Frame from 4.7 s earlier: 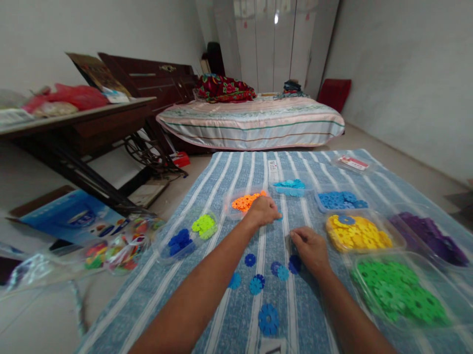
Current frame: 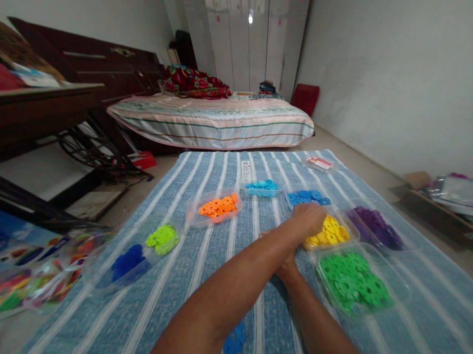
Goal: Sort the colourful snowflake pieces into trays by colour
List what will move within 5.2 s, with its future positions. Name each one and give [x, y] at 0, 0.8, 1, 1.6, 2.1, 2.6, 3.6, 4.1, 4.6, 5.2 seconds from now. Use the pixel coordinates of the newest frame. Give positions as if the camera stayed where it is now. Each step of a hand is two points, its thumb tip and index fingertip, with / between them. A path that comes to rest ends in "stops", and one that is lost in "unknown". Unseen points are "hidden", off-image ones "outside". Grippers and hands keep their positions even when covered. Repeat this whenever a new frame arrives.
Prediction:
small light blue snowflake piece: [224, 308] [224, 308] [224, 308] [224, 304] [215, 305] [203, 303] [255, 193] hidden hidden hidden
large blue snowflake piece: [235, 337] [235, 337] [235, 337] [235, 337] [235, 337] [235, 337] [235, 337] [235, 337] [237, 345] [302, 197]
left hand: [316, 224]/[319, 220] [306, 191]/[307, 189] [277, 212]/[276, 215] [222, 313]/[218, 312] [209, 312]/[206, 320] [195, 314]/[194, 308] [257, 186]/[254, 182] [240, 289]/[237, 290] outside/[236, 342] [303, 196]/[301, 194]

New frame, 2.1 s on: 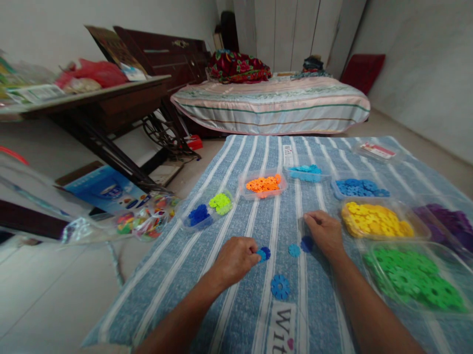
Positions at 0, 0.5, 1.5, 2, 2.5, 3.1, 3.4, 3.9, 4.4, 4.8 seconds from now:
small light blue snowflake piece: [261, 255] [251, 251] [300, 170] hidden hidden hidden hidden hidden hidden hidden
large blue snowflake piece: [280, 287] [280, 287] [280, 287] [280, 287] [280, 286] [355, 177] hidden hidden hidden hidden
left hand: [257, 257]/[255, 262] [247, 256]/[245, 252] [305, 162]/[301, 159] [285, 246]/[282, 247] [276, 289]/[281, 282] [358, 175]/[356, 174] [362, 170]/[359, 169] [319, 202]/[316, 205] [296, 241]/[292, 241] [307, 244]/[306, 241]

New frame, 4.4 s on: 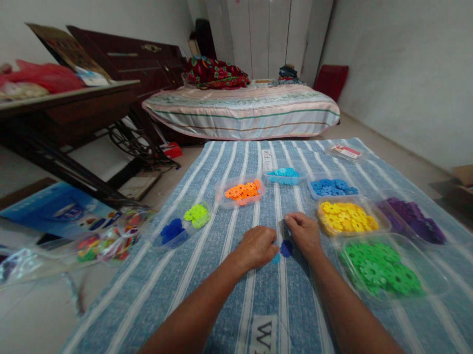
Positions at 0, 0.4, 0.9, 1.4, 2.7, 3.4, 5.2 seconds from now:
small light blue snowflake piece: [276, 258] [276, 258] [276, 258] [276, 258] [278, 191] hidden hidden
small dark blue snowflake piece: [286, 248] [287, 247] [189, 223] hidden hidden hidden hidden
left hand: [276, 250]/[273, 250] [287, 251]/[286, 249] [194, 228]/[194, 227] [158, 224]/[159, 221] [278, 197]/[276, 193] [245, 267]/[244, 263] unknown
right hand: [287, 217]/[284, 221] [287, 218]/[284, 220] [286, 222]/[285, 225] [285, 222]/[285, 226] [284, 219]/[281, 224] [285, 220]/[283, 224] [276, 220]/[273, 219]

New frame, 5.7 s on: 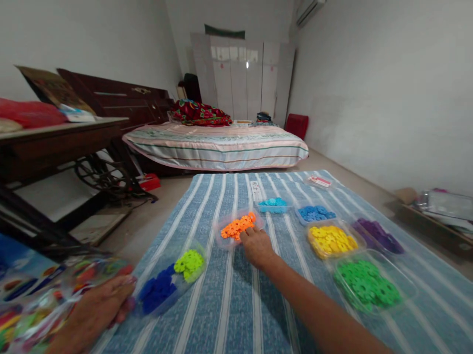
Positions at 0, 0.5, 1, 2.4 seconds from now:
clear tray of dark blue and lime pieces: [171, 280] [226, 279] [278, 277] [290, 255]
clear tray of orange pieces: [238, 228] [278, 225] [282, 222] [282, 222]
right hand: [245, 240]/[243, 240] [286, 239]/[283, 238] [304, 234]/[299, 225] [371, 306]/[374, 291]

